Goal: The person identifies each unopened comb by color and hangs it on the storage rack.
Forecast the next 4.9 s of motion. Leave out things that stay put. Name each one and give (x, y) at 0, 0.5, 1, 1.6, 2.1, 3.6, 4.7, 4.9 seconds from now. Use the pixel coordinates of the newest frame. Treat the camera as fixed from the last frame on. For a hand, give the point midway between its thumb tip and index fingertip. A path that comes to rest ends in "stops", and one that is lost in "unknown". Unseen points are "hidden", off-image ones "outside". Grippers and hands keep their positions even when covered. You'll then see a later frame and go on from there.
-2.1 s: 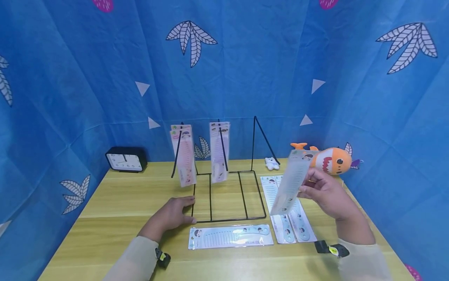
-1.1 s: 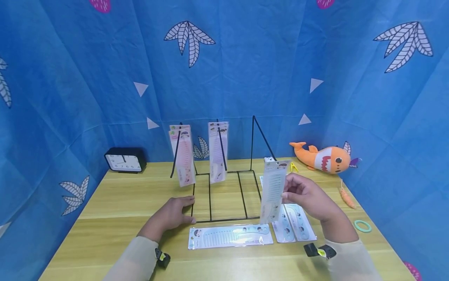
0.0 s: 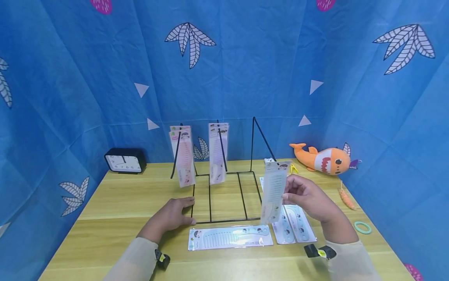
packaged light blue comb: (274, 193) (269, 189) (262, 174) (254, 156) (253, 150) stops
packaged light blue comb: (297, 219) (297, 219) (297, 219) (297, 219) (297, 219) (297, 219) (297, 207) (298, 206)
right hand: (284, 192) (279, 187) (272, 172) (264, 154) (262, 151) (280, 175) (301, 209) (303, 207)

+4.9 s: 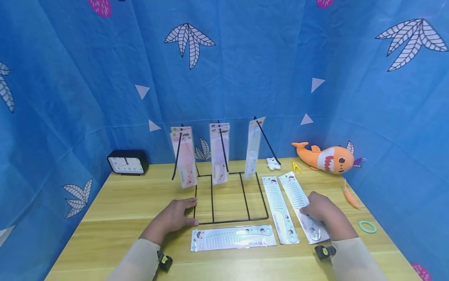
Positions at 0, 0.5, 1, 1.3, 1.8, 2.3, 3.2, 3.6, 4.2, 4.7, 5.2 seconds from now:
packaged light blue comb: (301, 206) (310, 191) (304, 175) (303, 180) (288, 187) (283, 185) (264, 165) (259, 158) (256, 154) stops
right hand: (306, 206) (317, 190) (311, 183) (309, 187) (297, 192) (294, 191) (274, 169) (269, 163) (265, 159) (265, 158) (275, 171)

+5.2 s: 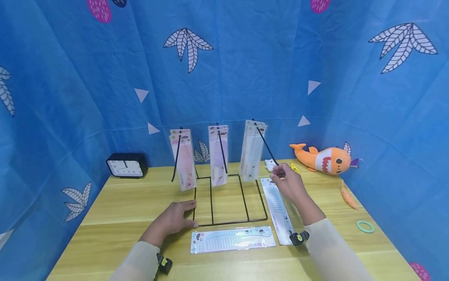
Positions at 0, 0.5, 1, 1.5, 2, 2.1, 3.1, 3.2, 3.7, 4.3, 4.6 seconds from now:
packaged light blue comb: (278, 211) (278, 211) (280, 209) (283, 208) (290, 207) (291, 206) (293, 183) (291, 186) (278, 193) (274, 186) (270, 182)
right hand: (273, 172) (279, 204) (286, 209) (288, 209) (298, 205) (299, 204) (295, 190) (293, 193) (288, 201) (285, 194) (281, 190)

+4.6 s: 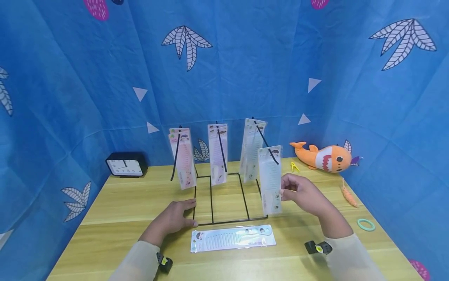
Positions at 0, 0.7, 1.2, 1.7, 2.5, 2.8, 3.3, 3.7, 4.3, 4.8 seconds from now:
packaged light blue comb: (270, 180) (262, 163) (258, 158) (257, 157) stops
right hand: (281, 189) (272, 173) (267, 167) (266, 166) (259, 190) (254, 221) (255, 235) (255, 240) (255, 241) (255, 233)

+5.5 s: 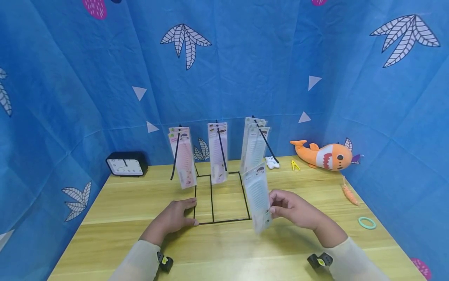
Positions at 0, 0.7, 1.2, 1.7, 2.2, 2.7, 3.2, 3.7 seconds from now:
packaged light blue comb: (258, 197) (270, 194) (272, 190) (266, 178) (261, 167) (259, 163) stops
right hand: (270, 207) (278, 205) (279, 204) (276, 193) (270, 182) (268, 177) stops

